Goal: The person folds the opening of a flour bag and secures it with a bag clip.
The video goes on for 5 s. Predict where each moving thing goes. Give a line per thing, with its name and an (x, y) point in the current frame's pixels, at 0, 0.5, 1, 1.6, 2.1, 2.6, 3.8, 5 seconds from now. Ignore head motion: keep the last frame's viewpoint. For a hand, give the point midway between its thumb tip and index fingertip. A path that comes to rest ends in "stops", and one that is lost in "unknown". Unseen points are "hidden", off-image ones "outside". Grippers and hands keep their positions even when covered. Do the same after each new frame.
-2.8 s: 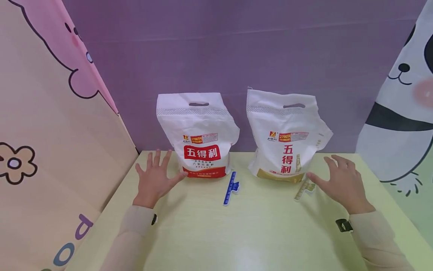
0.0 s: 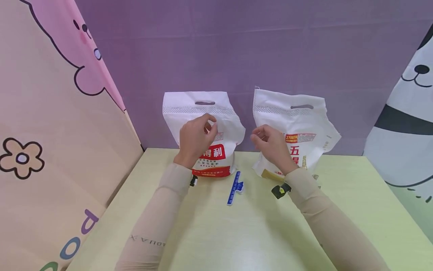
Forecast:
left hand: (210, 123) (212, 115) (212, 104) (214, 98) (215, 97) stops
right hand: (245, 135) (240, 133) (238, 132) (236, 129) (234, 129) (231, 131) (230, 131) (236, 127)

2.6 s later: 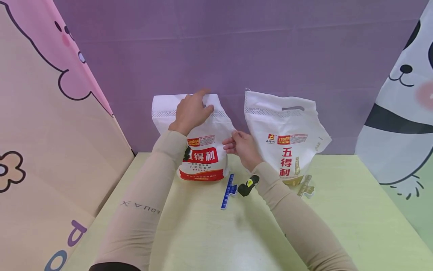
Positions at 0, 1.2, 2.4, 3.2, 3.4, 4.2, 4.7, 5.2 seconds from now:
left hand: (206, 100) (205, 100) (208, 101) (205, 104) (204, 105) (200, 107) stops

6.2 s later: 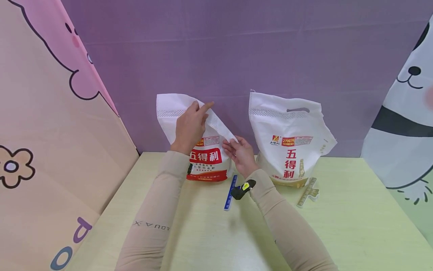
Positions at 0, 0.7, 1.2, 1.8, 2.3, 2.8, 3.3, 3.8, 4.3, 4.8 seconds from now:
right hand: (225, 138) (225, 138) (226, 138) (227, 139) (227, 139) (227, 139) (231, 142) (232, 160) (234, 180) (233, 189)

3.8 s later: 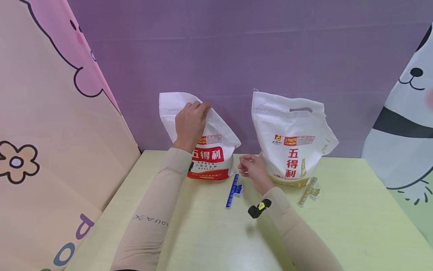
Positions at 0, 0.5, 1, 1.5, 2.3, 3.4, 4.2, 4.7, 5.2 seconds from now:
blue bag clip: (233, 190) (233, 190) (233, 191) (235, 191) (237, 190) (239, 179) (241, 165) (240, 158) (238, 151)
right hand: (234, 159) (236, 179) (234, 188) (235, 189) (235, 184) (238, 177) (240, 162) (240, 155) (239, 148)

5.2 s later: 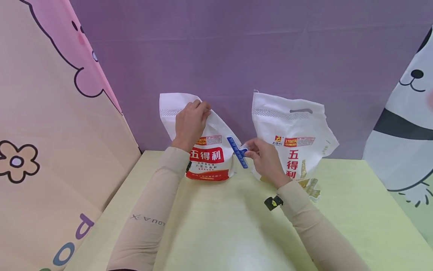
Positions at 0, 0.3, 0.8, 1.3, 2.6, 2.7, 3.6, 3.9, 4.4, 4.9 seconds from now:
blue bag clip: (238, 152) (238, 146) (237, 140) (235, 134) (231, 126) (231, 126) (228, 128) stops
right hand: (239, 149) (239, 144) (238, 137) (237, 130) (233, 122) (232, 122) (230, 124) stops

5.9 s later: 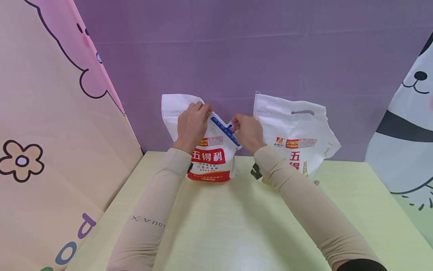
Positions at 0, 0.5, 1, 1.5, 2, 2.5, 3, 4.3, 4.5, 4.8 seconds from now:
left hand: (207, 112) (207, 112) (207, 112) (207, 113) (207, 112) (208, 113) (209, 113) (237, 125) (246, 128) (256, 130)
right hand: (227, 126) (226, 127) (225, 128) (225, 128) (227, 127) (235, 129) (244, 136) (301, 145) (310, 146) (317, 146)

